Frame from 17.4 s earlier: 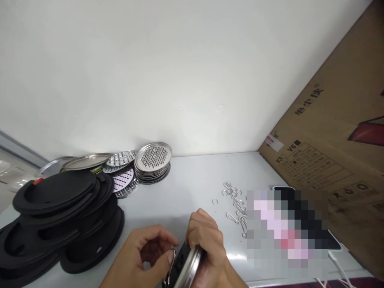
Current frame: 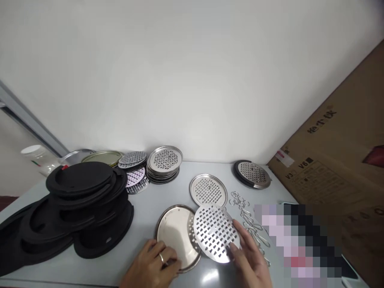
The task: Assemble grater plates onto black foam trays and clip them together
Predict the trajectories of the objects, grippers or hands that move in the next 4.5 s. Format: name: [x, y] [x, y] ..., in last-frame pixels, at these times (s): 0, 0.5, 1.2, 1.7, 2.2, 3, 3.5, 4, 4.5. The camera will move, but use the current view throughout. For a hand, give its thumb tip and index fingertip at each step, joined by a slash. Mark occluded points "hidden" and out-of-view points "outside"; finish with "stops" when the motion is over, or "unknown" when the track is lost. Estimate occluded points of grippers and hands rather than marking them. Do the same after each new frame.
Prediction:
flat perforated metal disc: [215, 233] [193, 229] [179, 237] [178, 236] [179, 235] [183, 230] [180, 233] stops
left hand: [174, 264]/[180, 266] [155, 261]/[162, 238] [157, 264]/[165, 253] [156, 263]/[166, 253] [157, 260]/[166, 253] [158, 236]/[173, 221] [158, 248]/[174, 219] [158, 243]/[173, 215] [171, 243]/[175, 216]
right hand: [233, 237]/[234, 221] [208, 237]/[211, 217] [194, 260]/[195, 228] [190, 269]/[187, 232] [190, 274]/[184, 238] [193, 257]/[191, 233] [191, 258]/[188, 237] [190, 260]/[188, 237] [187, 262]/[187, 237]

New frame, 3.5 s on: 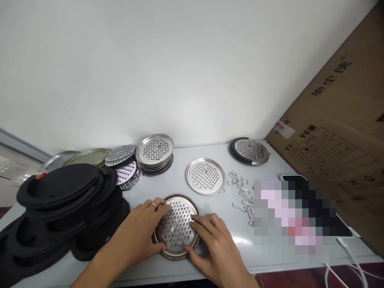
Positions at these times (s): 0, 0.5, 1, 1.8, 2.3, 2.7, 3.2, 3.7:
rimmed perforated metal lid: [205, 176] [205, 176] [205, 176] [205, 176] [205, 176] [204, 175] [185, 207] [172, 223]
left hand: [158, 240]/[171, 210] [158, 234]/[170, 205] [170, 233]/[172, 206] [168, 219]/[171, 202] [169, 230]/[168, 204] [169, 229]/[168, 204] [143, 238]/[153, 208] unknown
right hand: [192, 244]/[187, 225] [190, 246]/[186, 225] [188, 248]/[186, 225] [191, 245]/[188, 224] [214, 212]/[212, 195] [214, 190]/[208, 194] [210, 200]/[209, 205] [191, 217]/[191, 209]

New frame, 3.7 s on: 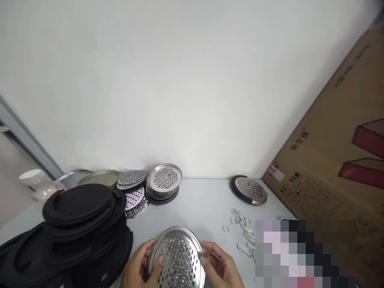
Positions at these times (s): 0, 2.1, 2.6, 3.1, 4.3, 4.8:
rimmed perforated metal lid: [176, 262] [198, 277] [194, 269] [194, 274] [200, 272] [205, 265]
right hand: [199, 253]/[197, 246] [221, 253]/[210, 256] [215, 256]/[209, 253] [215, 261]/[211, 253] [222, 258]/[216, 248] [228, 250]/[222, 249]

